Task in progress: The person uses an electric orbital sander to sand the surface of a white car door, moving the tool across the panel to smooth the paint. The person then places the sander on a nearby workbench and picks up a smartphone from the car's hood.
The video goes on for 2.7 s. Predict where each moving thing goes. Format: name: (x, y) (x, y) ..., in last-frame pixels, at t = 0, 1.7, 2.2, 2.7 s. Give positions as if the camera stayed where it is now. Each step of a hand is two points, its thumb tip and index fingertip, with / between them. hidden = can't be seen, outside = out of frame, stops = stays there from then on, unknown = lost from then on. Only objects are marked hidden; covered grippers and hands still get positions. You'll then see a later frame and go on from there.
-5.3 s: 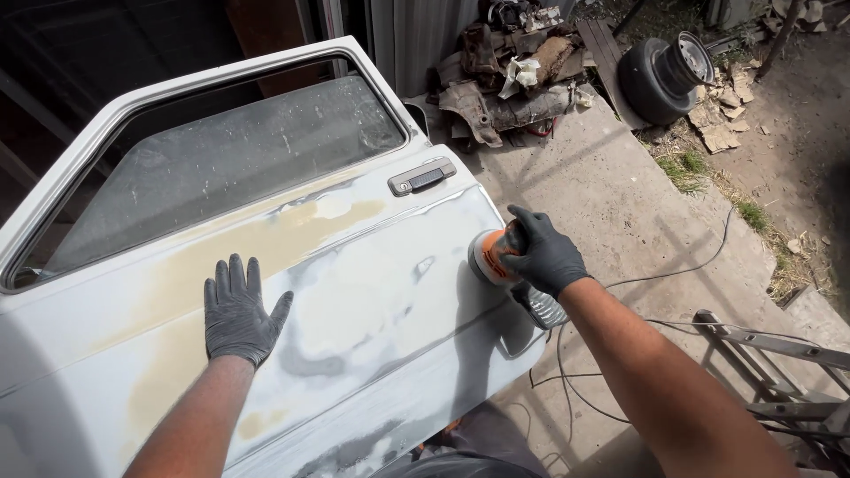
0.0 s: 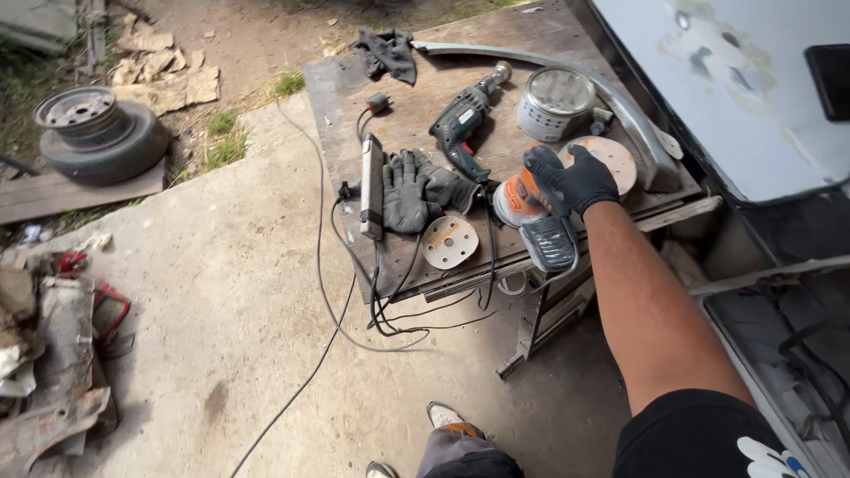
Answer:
black smartphone: (831, 81) (831, 81) (849, 67) hidden
right hand: (535, 167)/(569, 148) outside (830, 72)/outside (707, 211)/(687, 211)

